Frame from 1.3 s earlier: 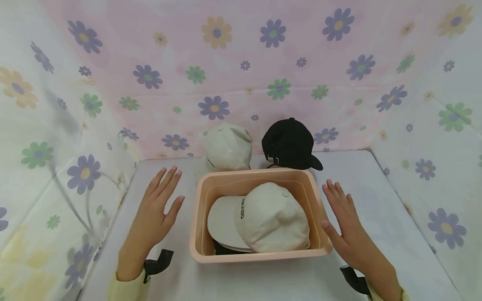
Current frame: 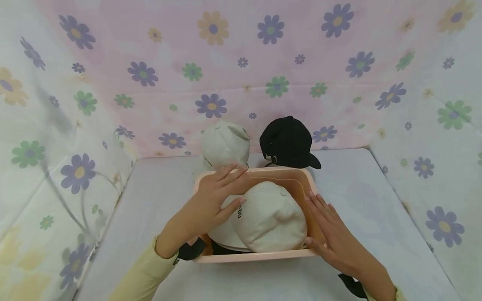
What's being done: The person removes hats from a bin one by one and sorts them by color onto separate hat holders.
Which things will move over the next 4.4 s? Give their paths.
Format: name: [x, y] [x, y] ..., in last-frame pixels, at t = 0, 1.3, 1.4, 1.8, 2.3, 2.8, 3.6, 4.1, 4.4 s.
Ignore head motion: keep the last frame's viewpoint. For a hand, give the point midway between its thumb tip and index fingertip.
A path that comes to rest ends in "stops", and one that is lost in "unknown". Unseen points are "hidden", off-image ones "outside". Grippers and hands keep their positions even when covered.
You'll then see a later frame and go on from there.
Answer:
white baseball cap: [264, 218] [264, 218] [264, 218] [266, 224] [266, 222] [266, 221] [267, 216] [265, 210] [265, 207]
left hand: [243, 187] [279, 195] [280, 194] [284, 200] [282, 198] [278, 195] [273, 187] [265, 181] [262, 176]

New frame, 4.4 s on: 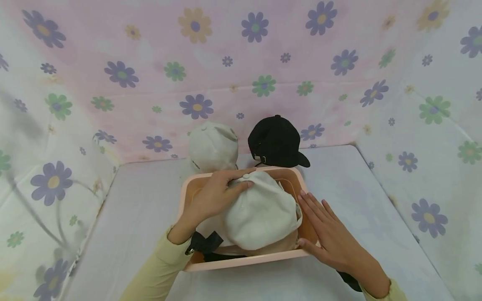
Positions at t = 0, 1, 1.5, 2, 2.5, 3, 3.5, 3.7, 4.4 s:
white baseball cap: [254, 212] [237, 179] [214, 151] [211, 139] [216, 143] [216, 150] [217, 149] [216, 150] [212, 150]
left hand: [250, 178] [223, 137] [196, 106] [197, 105] [212, 110] [215, 121] [214, 132] [211, 134] [183, 132]

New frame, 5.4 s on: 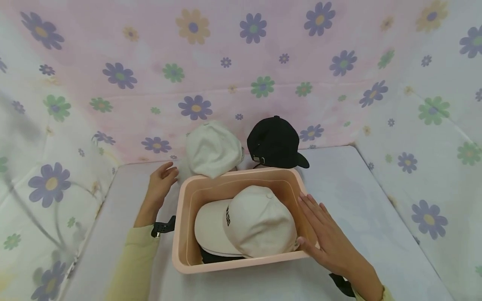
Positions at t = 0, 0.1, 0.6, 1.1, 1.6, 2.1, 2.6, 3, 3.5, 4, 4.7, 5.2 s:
white baseball cap: [211, 151] [211, 151] [211, 151] [209, 151] [208, 151] [207, 151] [205, 148] [204, 145] [208, 149] stops
left hand: [169, 166] [170, 167] [164, 171] [168, 168] [174, 166] [172, 166] [170, 162] [170, 160] [175, 164] [180, 168] [176, 161] [176, 162]
right hand: [292, 219] [292, 219] [288, 217] [239, 154] [225, 134] [221, 142] [225, 131] [221, 126] [220, 141] [222, 147] [222, 144] [222, 150]

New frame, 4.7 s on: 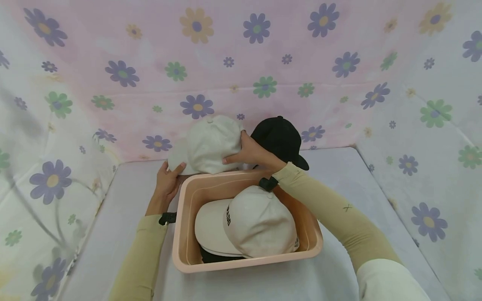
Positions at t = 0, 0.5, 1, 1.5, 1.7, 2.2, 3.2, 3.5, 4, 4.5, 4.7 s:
left hand: [177, 159] [177, 161] [177, 163] [176, 173] [174, 178] [167, 166] [233, 173] [250, 178] [262, 188] [265, 200] [267, 200]
right hand: [223, 144] [223, 150] [225, 148] [227, 149] [227, 151] [246, 155] [279, 213] [282, 218] [289, 222] stops

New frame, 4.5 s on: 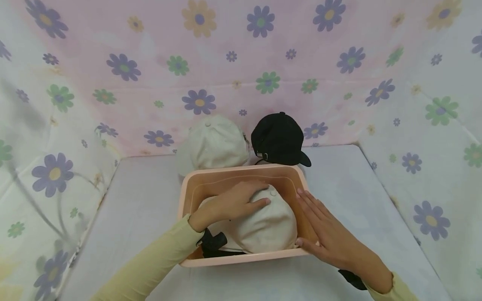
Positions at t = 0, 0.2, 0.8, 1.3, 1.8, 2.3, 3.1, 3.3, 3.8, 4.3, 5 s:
white baseball cap: [255, 223] [256, 224] [255, 223] [256, 221] [258, 218] [259, 214] [259, 208] [258, 208] [255, 196] [229, 159] [214, 136]
left hand: [267, 196] [269, 197] [268, 197] [267, 193] [263, 194] [261, 186] [255, 173] [254, 173] [238, 158] [196, 112] [192, 100]

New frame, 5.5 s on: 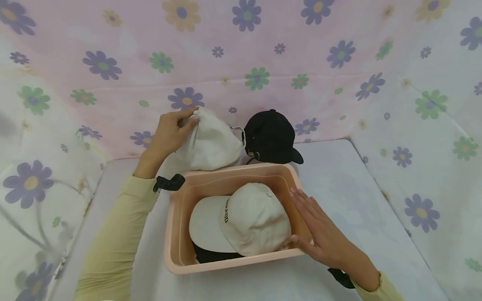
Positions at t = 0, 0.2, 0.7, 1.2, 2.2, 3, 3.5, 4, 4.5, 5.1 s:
white baseball cap: [206, 143] [208, 145] [206, 144] [201, 145] [201, 145] [199, 144] [198, 141] [191, 129] [198, 131] [198, 143]
left hand: [195, 114] [199, 121] [191, 120] [178, 122] [156, 163] [151, 161] [160, 155] [152, 140] [158, 141] [163, 155]
right hand: [285, 216] [285, 216] [286, 216] [285, 216] [231, 163] [219, 132] [219, 126] [216, 113] [213, 118] [212, 134]

